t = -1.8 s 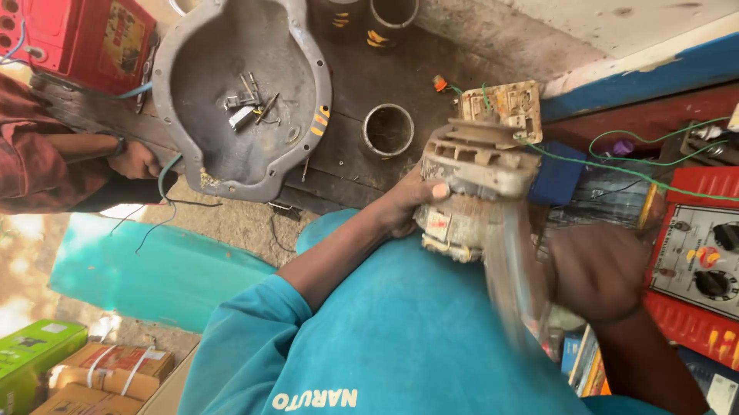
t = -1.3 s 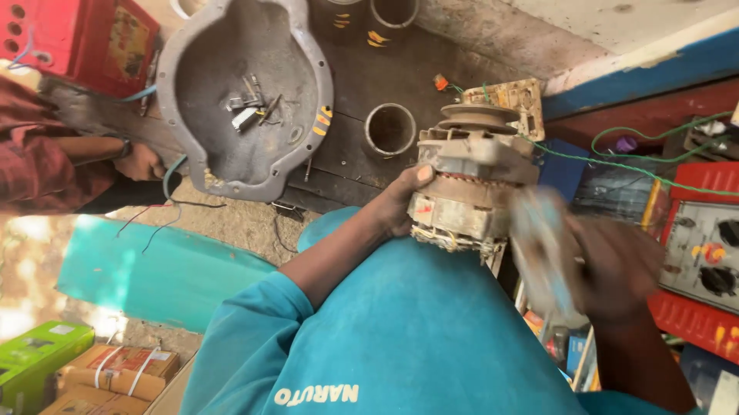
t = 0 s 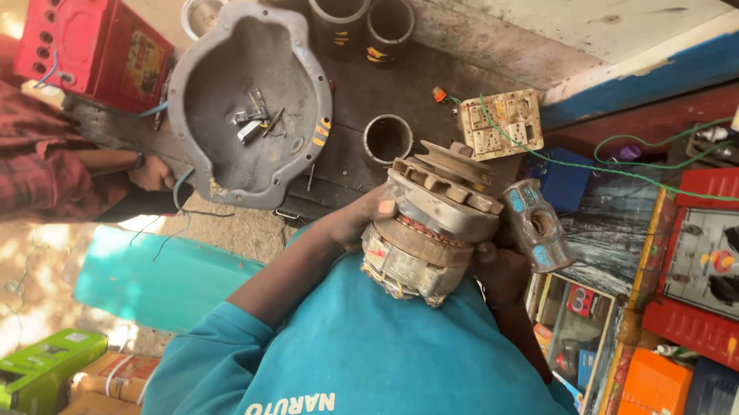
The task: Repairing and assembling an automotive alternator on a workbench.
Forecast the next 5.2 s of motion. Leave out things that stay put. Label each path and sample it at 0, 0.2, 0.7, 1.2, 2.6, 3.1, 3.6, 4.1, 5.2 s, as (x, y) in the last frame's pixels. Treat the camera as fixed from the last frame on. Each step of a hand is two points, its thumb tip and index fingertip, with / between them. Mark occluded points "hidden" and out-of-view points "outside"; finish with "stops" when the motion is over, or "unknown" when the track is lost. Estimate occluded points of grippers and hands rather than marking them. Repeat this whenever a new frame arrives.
small sledge hammer: (535, 228) (523, 236) (518, 296) (493, 158) (451, 218) stops
alternator rear housing with copper stator: (416, 256) (420, 272) (407, 292) (370, 303) (392, 260) (361, 265) (319, 236) (298, 175) (290, 175)
alternator front housing with rotor and pulley: (445, 194) (439, 204) (425, 227) (362, 236) (389, 202) (402, 176) (405, 169) (379, 110) (351, 91)
left hand: (388, 208)/(434, 184) (392, 230)/(433, 187) (360, 242)/(415, 226) (313, 264)/(370, 222) (362, 213)/(396, 225) (327, 225)/(381, 231) (267, 201)/(343, 201) (249, 141)/(333, 156) (247, 137)/(304, 161)
right hand: (484, 245)/(497, 200) (482, 244)/(484, 207) (467, 251)/(487, 226) (477, 178)/(482, 179) (439, 214)/(391, 181) (433, 189)/(384, 162) (443, 187)/(410, 153) (429, 162)/(396, 128) (378, 138)/(355, 129)

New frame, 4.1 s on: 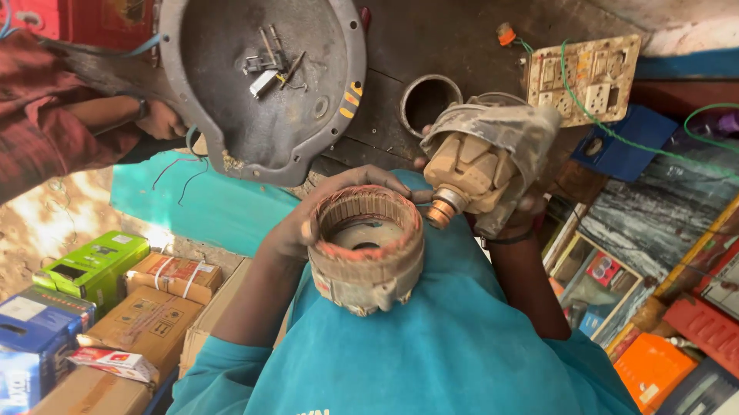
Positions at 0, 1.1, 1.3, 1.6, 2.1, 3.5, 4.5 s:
alternator rear housing with copper stator: (366, 249) (334, 174) (331, 174) (330, 179) (340, 196) (578, 372) (499, 305)
alternator front housing with rotor and pulley: (485, 161) (429, 82) (430, 80) (433, 81) (440, 97) (472, 145) (472, 145)
left hand: (309, 231)/(402, 192) (281, 128)/(349, 146) (277, 127)/(345, 143) (275, 133)/(344, 146) (271, 160)/(361, 140) outside/(622, 413) (420, 255)/(489, 222)
right hand: (524, 198)/(477, 122) (449, 129)/(414, 99) (447, 124)/(415, 102) (450, 117)/(418, 105) (451, 130)/(435, 125) (635, 348)/(566, 294) (521, 394)/(609, 358)

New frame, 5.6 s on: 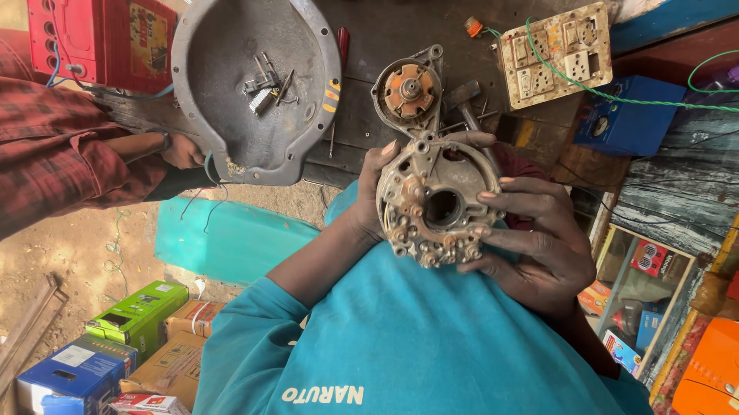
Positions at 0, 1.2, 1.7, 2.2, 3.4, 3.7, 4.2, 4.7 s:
alternator rear housing with copper stator: (439, 203) (418, 164) (380, 158) (274, 115) (267, 95) (251, 110) stops
left hand: (389, 144)/(484, 147) (378, 136)/(430, 119) (392, 154)/(384, 110) (246, 116)/(269, 104) (273, 105)/(238, 94) (271, 106)/(231, 92) (421, 136)/(386, 64) (419, 105)/(391, 63)
right hand: (456, 272)/(481, 231) (478, 178)/(475, 142) (452, 189)/(444, 148) (488, 163)/(468, 160) (467, 82)/(461, 82) (460, 66)/(450, 64) (450, 54)/(440, 56) (442, 85)/(449, 92)

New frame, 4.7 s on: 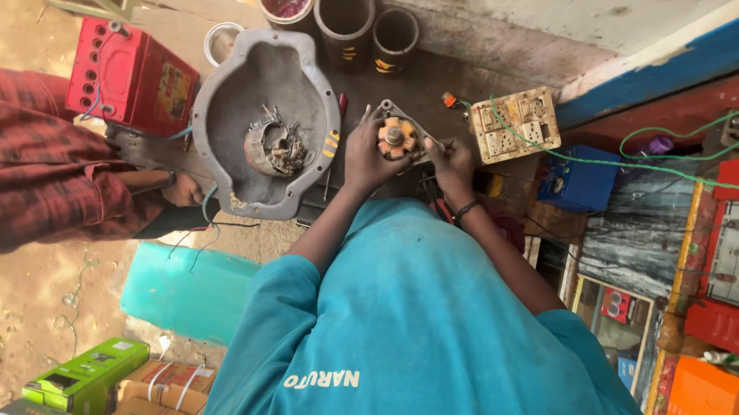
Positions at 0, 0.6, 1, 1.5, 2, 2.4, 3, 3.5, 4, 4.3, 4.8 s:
alternator front housing with rotor and pulley: (398, 137) (396, 139) (436, 159) (469, 167) (498, 201) (487, 214) (468, 191) (439, 175) (435, 179) stops
left hand: (409, 156)/(388, 119) (414, 161)/(372, 118) (438, 214)/(402, 112) (431, 267)/(412, 141) (449, 279)/(482, 208) (422, 251)/(487, 209) (419, 240)/(454, 185) (400, 229)/(431, 173) (393, 233)/(423, 164) (399, 235)/(430, 169) (395, 239)/(423, 165)
right hand: (429, 142)/(434, 149) (460, 169)/(462, 146) (521, 153)/(461, 106) (478, 225)/(529, 133) (472, 266)/(564, 180) (445, 280)/(538, 208) (435, 250)/(496, 202) (463, 206)/(458, 224) (534, 222)/(496, 180) (513, 214)/(467, 173) (464, 241)/(506, 177)

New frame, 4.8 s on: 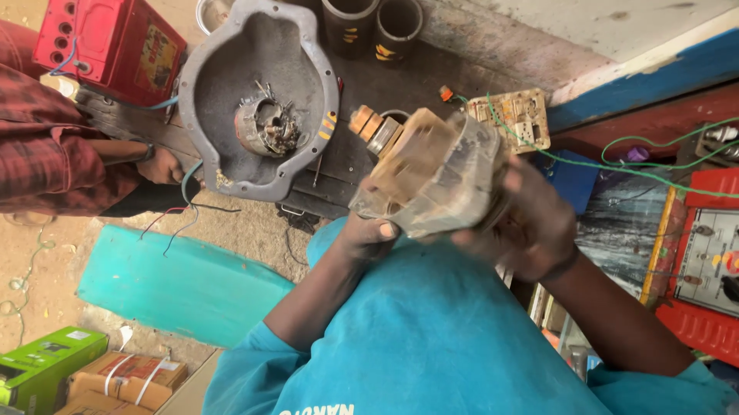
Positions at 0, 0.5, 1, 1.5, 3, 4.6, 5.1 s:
alternator front housing with rotor and pulley: (433, 173) (425, 171) (449, 184) (432, 163) (575, 272) (563, 323) (516, 334)
left hand: (390, 227)/(419, 155) (384, 222)/(409, 154) (401, 235)/(433, 166) (391, 217)/(415, 163) (491, 286)/(522, 182) (460, 351)/(505, 341) (438, 350)/(457, 347)
right hand: (458, 233)/(507, 170) (528, 194)/(465, 191) (458, 255)/(478, 189) (583, 168)/(505, 152) (642, 318)/(573, 226) outside/(520, 340) (606, 348)/(497, 252)

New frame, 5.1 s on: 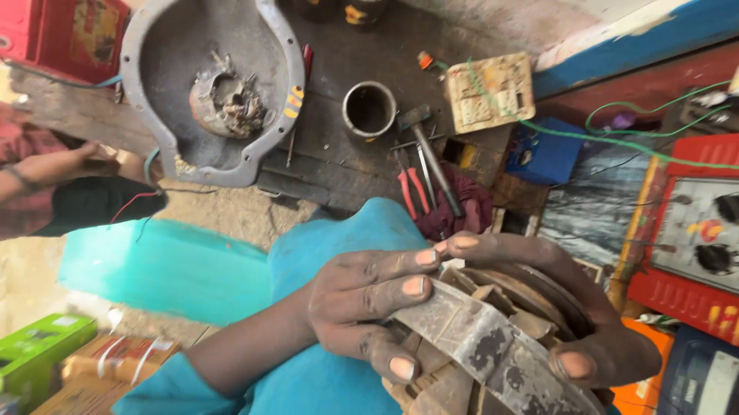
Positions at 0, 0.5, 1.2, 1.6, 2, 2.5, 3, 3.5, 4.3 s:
alternator front housing with rotor and pulley: (491, 346) (527, 317) (506, 271) (487, 208) (477, 203) (430, 185) (404, 177) (378, 147) (384, 133)
left hand: (412, 359)/(427, 364) (436, 321)/(482, 332) (496, 312)/(526, 235) (478, 262)/(493, 183) (483, 249)/(488, 162) (431, 193)/(419, 147) (395, 159)/(397, 149) (338, 100)/(363, 115) (351, 78)/(365, 97)
right hand: (584, 366)/(475, 252) (582, 279)/(499, 203) (550, 252)/(513, 193) (531, 232)/(503, 187) (520, 225)/(495, 177) (461, 190)/(441, 158) (427, 167)/(410, 164) (389, 124)/(391, 118) (396, 120)/(405, 121)

